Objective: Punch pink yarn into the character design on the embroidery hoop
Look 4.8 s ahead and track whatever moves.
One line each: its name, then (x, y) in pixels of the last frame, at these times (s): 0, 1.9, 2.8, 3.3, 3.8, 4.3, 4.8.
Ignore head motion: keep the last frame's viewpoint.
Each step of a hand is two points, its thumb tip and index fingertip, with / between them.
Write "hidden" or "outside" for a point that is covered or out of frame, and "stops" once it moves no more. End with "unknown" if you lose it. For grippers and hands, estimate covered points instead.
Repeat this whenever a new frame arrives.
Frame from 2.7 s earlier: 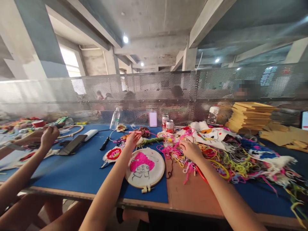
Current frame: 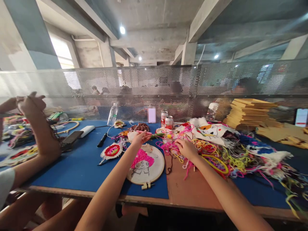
pink punch needle pen: (147, 135) (161, 149) (154, 141) (144, 132) (136, 131) (163, 139) (175, 138)
pink yarn strand: (167, 144) (171, 145) (180, 135) (175, 133) (175, 135) (168, 145) (171, 146)
left hand: (147, 130)/(148, 132) (162, 140)/(161, 146) (155, 141)/(154, 146) (146, 130)/(145, 134) (142, 131)/(141, 131) (160, 140)/(156, 144) (160, 140)/(158, 141)
right hand: (177, 143)/(174, 144) (174, 137)/(169, 143) (202, 127)/(200, 128) (187, 133)/(183, 126) (188, 135)/(186, 129) (172, 142)/(170, 144) (180, 135)/(181, 140)

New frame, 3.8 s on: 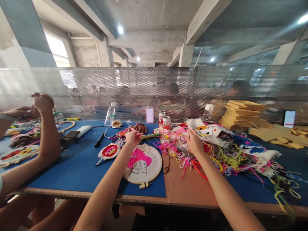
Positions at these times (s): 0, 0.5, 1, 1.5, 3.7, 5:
pink punch needle pen: (134, 132) (161, 139) (172, 138) (172, 139) (166, 140) (154, 136)
pink yarn strand: (172, 135) (165, 145) (169, 146) (169, 146) (169, 146) (175, 134)
left hand: (140, 131)/(139, 131) (157, 140)/(153, 144) (158, 140)/(156, 141) (152, 135)/(151, 135) (161, 139)/(162, 135) (154, 138)/(156, 139)
right hand: (185, 135)/(184, 129) (170, 142)/(167, 144) (177, 135)/(178, 140) (175, 137)/(175, 140) (172, 138)/(169, 139) (189, 131)/(186, 126)

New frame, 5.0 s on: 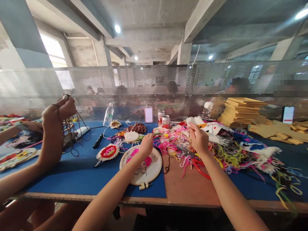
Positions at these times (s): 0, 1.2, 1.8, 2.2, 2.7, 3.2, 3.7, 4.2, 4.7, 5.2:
pink punch needle pen: (153, 135) (157, 139) (158, 140) (158, 140) (158, 141) (159, 142) (159, 142) (159, 141) (160, 140) (162, 140)
pink yarn strand: (174, 133) (171, 137) (169, 138) (168, 139) (168, 140) (168, 140) (169, 140) (175, 136) (172, 139) (168, 140)
left hand: (153, 138)/(155, 138) (160, 142)/(159, 142) (161, 142)/(159, 142) (160, 142)/(159, 143) (161, 142)/(159, 143) (160, 143)/(159, 143) (161, 143)/(159, 143) (161, 142)/(158, 144) (163, 139)/(162, 144) (164, 142)/(163, 144)
right hand: (189, 129)/(186, 125) (180, 134)/(175, 134) (177, 136)/(172, 135) (176, 136)/(171, 136) (175, 137)/(171, 137) (177, 137)/(172, 136) (176, 137)/(170, 137) (185, 132)/(180, 129) (182, 135)/(180, 136) (172, 136)/(169, 138)

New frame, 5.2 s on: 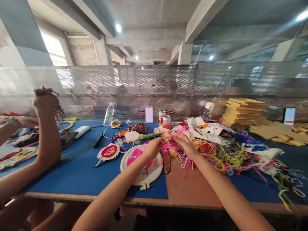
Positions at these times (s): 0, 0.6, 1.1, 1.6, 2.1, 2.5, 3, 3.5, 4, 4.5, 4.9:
left hand: (165, 142)/(164, 145) (168, 144)/(167, 146) (169, 144)/(167, 146) (168, 144)/(167, 146) (168, 144)/(167, 147) (168, 143)/(167, 146) (168, 143)/(170, 136) stops
right hand: (173, 137)/(170, 139) (173, 138)/(173, 138) (173, 139)/(173, 138) (173, 138)/(174, 139) (173, 138)/(173, 137) (173, 138)/(174, 140) (173, 138)/(173, 140) (173, 138)/(173, 139) (172, 139)/(172, 140) (173, 139)/(174, 140) (178, 136)/(176, 136)

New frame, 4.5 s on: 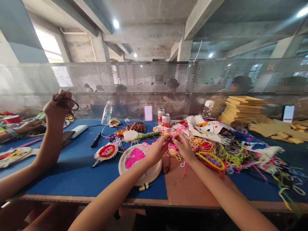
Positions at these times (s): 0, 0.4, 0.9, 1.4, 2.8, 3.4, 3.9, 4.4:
pink punch needle pen: (167, 139) (167, 139) (167, 139) (164, 140) (164, 141) (158, 138) (146, 134) hidden
pink yarn strand: (171, 137) (172, 136) (172, 136) (172, 138) (167, 144) (164, 145) (164, 139) (165, 139)
left hand: (168, 143)/(170, 137) (167, 143)/(170, 136) (166, 143)/(170, 136) (163, 143)/(168, 136) (167, 143)/(166, 144) (160, 138)/(160, 141) (146, 132)/(146, 134) (146, 135)/(146, 137)
right hand: (172, 138)/(173, 140) (177, 135)/(175, 135) (175, 134)/(175, 136) (178, 133)/(175, 134) (165, 145)/(163, 146) (165, 143)/(166, 148) (172, 140)/(172, 142) (177, 140)/(177, 143)

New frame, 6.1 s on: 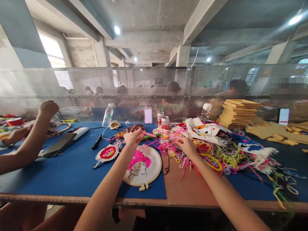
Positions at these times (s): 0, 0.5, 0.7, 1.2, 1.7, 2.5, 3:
pink punch needle pen: (149, 135) (157, 144) (157, 144) (157, 140) stops
pink yarn strand: (167, 142) (168, 145) (164, 148) (161, 153) (158, 154) (159, 156) (160, 156)
left hand: (142, 129)/(141, 130) (151, 133)/(151, 135) (152, 133)/(153, 132) (153, 132)/(152, 127) (153, 133)/(153, 126) (153, 132)/(152, 127) (151, 130)/(149, 126)
right hand: (175, 141)/(175, 144) (176, 140)/(174, 141) (171, 144)/(166, 144) (162, 152)/(162, 153) (162, 150)/(160, 150) (161, 155)/(161, 156) (161, 157)/(163, 159)

